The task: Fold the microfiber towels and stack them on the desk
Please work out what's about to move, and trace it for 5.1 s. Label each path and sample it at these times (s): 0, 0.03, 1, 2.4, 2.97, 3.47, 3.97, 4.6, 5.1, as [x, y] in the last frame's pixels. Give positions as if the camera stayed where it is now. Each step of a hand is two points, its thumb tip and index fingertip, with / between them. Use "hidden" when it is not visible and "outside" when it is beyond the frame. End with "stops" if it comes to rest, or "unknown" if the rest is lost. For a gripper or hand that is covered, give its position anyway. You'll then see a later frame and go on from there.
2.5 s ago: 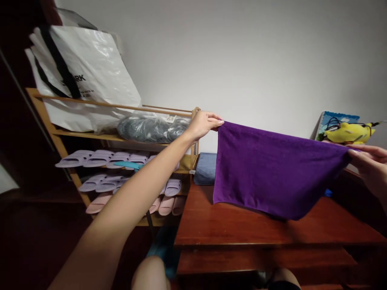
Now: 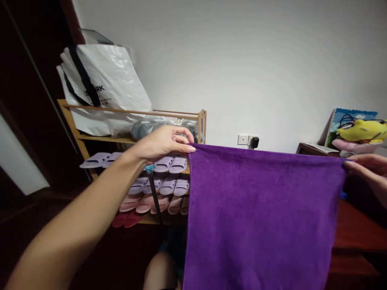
purple microfiber towel: [261, 222] [261, 223] [238, 202] [237, 203] [239, 206] [240, 205] [241, 205] [238, 214] [241, 223]
gray-blue folded towel: [226, 161] [226, 161] [226, 161] [226, 161] [226, 161] [226, 161] [226, 161] [228, 165] [228, 177]
left hand: [198, 153]/[194, 146] [198, 153]/[194, 146] [210, 162]/[208, 160] [215, 243]/[227, 217] [208, 244]/[221, 228] [206, 242]/[220, 228] [211, 229]/[220, 207] [221, 191]/[220, 181] [219, 221]/[221, 203]
right hand: [341, 168]/[341, 163] [341, 168]/[341, 163] [264, 168]/[265, 170] [272, 231]/[265, 212] [290, 249]/[279, 230] [288, 257]/[282, 232] unknown

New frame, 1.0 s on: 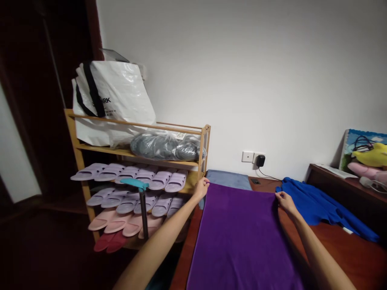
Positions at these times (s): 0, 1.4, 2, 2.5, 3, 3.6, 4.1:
purple microfiber towel: [243, 236] [243, 242] [245, 246] [246, 247] [249, 251] [244, 256] [247, 275]
gray-blue folded towel: [229, 181] [229, 181] [229, 181] [229, 181] [229, 181] [232, 188] [232, 207]
left hand: [212, 181]/[210, 179] outside/[230, 267] outside/[221, 284] outside/[220, 287] [208, 289]/[221, 253] [223, 221]/[223, 206] [219, 269]/[222, 240]
right hand: [274, 193]/[274, 195] outside/[280, 259] outside outside unknown

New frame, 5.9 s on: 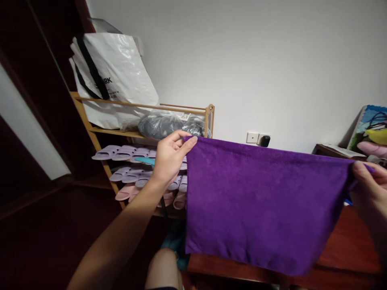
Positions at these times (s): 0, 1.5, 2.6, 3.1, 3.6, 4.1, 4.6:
purple microfiber towel: [261, 205] [236, 196] hidden hidden [241, 167] stops
gray-blue folded towel: hidden [235, 168] hidden hidden [234, 151] stops
royal blue microfiber towel: [309, 178] [309, 178] [309, 178] [309, 178] [309, 178] [309, 178] [307, 191]
left hand: [200, 140]/[193, 141] [224, 181]/[222, 173] unknown

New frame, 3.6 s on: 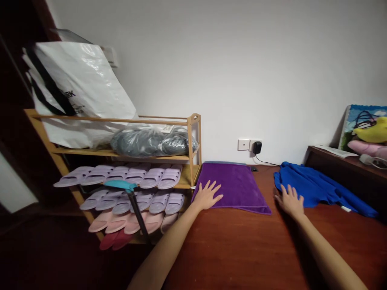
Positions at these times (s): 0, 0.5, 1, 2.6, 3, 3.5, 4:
royal blue microfiber towel: [307, 184] [307, 184] [308, 204] [333, 186] [272, 228] [261, 227] [261, 224]
left hand: [223, 197]/[221, 186] [219, 192]/[219, 185] [248, 247]/[254, 225] [244, 244]/[251, 223] [236, 233]/[239, 208] [231, 228]/[237, 210] [241, 272]/[242, 258]
right hand: [273, 195]/[279, 187] [290, 209]/[292, 204] [291, 228]/[299, 229] [348, 182]/[354, 178] [274, 238]/[271, 217] [304, 213]/[307, 206] [306, 213]/[307, 206]

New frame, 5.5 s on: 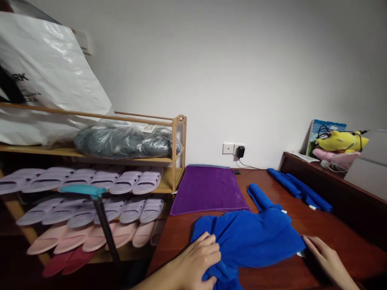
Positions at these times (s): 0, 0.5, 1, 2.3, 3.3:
royal blue microfiber towel: [248, 239] [248, 240] [244, 242] [241, 243] [239, 266]
rolled blue towel: [261, 199] [261, 199] [261, 199] [278, 188] [280, 190]
left hand: [211, 285]/[210, 272] [212, 285]/[210, 272] [212, 286]/[211, 273] [211, 289]/[208, 273] [189, 250]/[193, 226]
right hand: [302, 240]/[298, 237] [298, 240]/[301, 235] [296, 233]/[294, 232] [280, 201]/[283, 197] [280, 242]/[277, 227]

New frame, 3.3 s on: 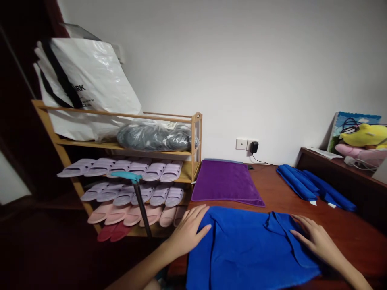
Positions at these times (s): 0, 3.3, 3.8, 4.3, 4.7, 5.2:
royal blue microfiber towel: [253, 246] [251, 241] [253, 219] [249, 215] [250, 215] [258, 226]
left hand: [210, 226]/[212, 209] [177, 203]/[176, 209] [197, 184]/[195, 189] [199, 182]/[191, 190] [197, 182]/[194, 185] [211, 264]/[220, 228]

